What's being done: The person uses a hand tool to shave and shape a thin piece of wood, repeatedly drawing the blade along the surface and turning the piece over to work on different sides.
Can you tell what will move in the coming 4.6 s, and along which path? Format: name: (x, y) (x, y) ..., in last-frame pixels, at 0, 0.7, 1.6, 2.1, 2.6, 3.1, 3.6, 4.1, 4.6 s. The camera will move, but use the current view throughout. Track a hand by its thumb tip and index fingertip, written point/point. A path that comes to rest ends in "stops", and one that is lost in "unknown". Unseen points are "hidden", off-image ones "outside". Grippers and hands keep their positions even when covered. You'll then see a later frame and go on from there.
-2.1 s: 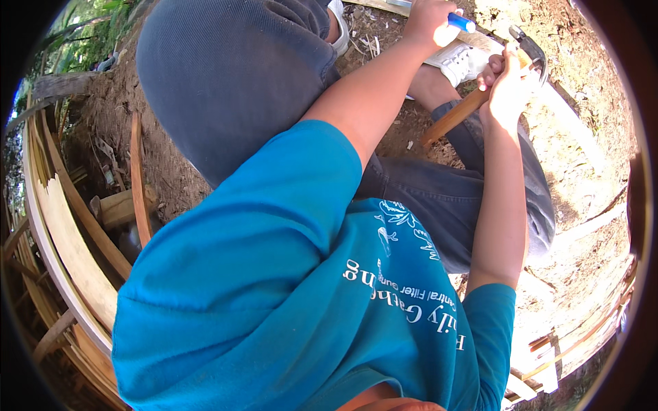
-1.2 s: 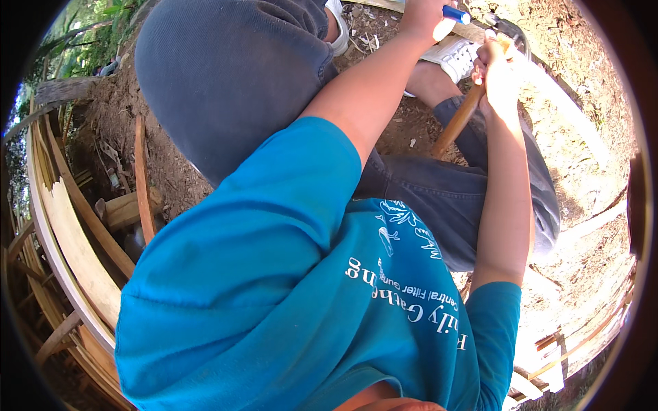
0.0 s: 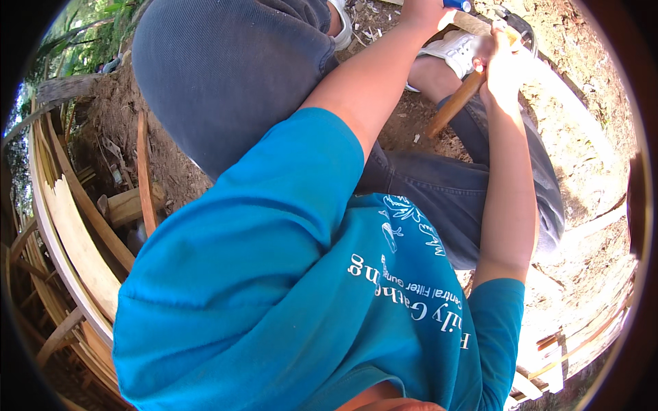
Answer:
left hand: outside (463, 2)/(461, 2) outside outside (455, 4)/(454, 4) outside outside stops
right hand: (483, 24)/(484, 34) (502, 27)/(501, 34) (479, 28)/(480, 40) (473, 24)/(473, 37) (487, 26)/(487, 39) (482, 25)/(483, 40) (475, 22)/(476, 34) (469, 21)/(473, 34) (470, 23)/(471, 30)

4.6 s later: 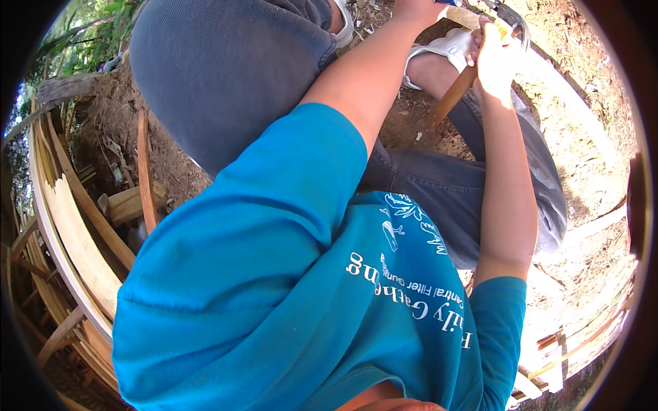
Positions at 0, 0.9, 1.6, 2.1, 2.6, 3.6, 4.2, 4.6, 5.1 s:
claw hammer with wooden handle: (474, 70) (472, 69) (488, 74) (480, 69) (478, 68) (471, 72) stops
right hand: (474, 21)/(475, 28) (475, 18)/(476, 26) (494, 24)/(491, 30) (478, 22)/(476, 30) (475, 22)/(475, 29) (473, 20)/(469, 25) (469, 22)/(464, 24) (468, 23)/(466, 27) (464, 24)/(464, 29)

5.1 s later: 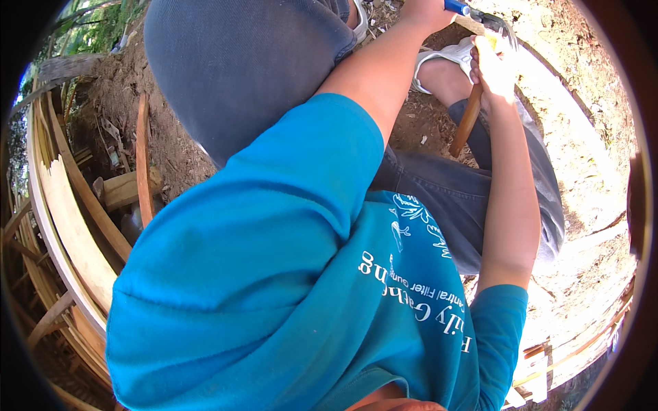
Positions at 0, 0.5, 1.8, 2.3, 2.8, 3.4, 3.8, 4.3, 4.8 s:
claw hammer with wooden handle: (478, 85) (482, 83) (480, 81) (478, 80) (477, 80) (474, 84) (491, 84) (534, 97) (557, 158)
left hand: (455, 3)/(455, 2) outside (462, 1)/outside outside outside (453, 3)/outside (451, 2)/outside outside outside
right hand: (476, 35)/(475, 40) (488, 33)/(481, 34) (484, 32)/(481, 36) (477, 29)/(477, 38) (479, 28)/(479, 36) (473, 32)/(472, 36) (498, 36)/(491, 36) (550, 45)/(545, 51) (598, 122)/(590, 123)

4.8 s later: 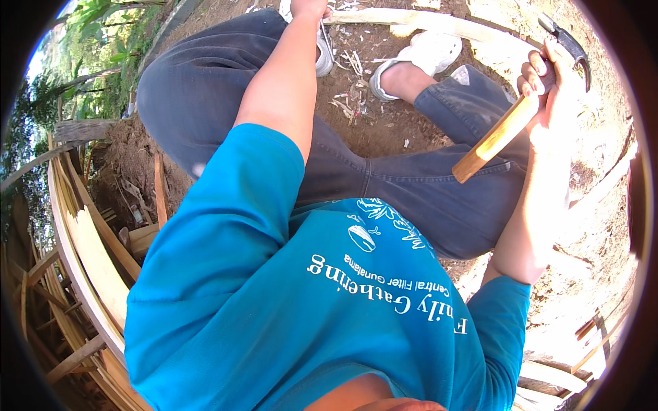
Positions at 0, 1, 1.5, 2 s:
claw hammer with wooden handle: (528, 105) (519, 121) (513, 122) (526, 118)
chisel with blue handle: hidden (314, 12) (374, 10) (435, 5)
left hand: outside (326, 15)/(321, 17) (375, 10)/(367, 8) (438, 9)/(435, 5)
right hand: (549, 43)/(543, 50) (538, 51)/(530, 59) (528, 48)/(519, 54) (548, 55)/(533, 54)

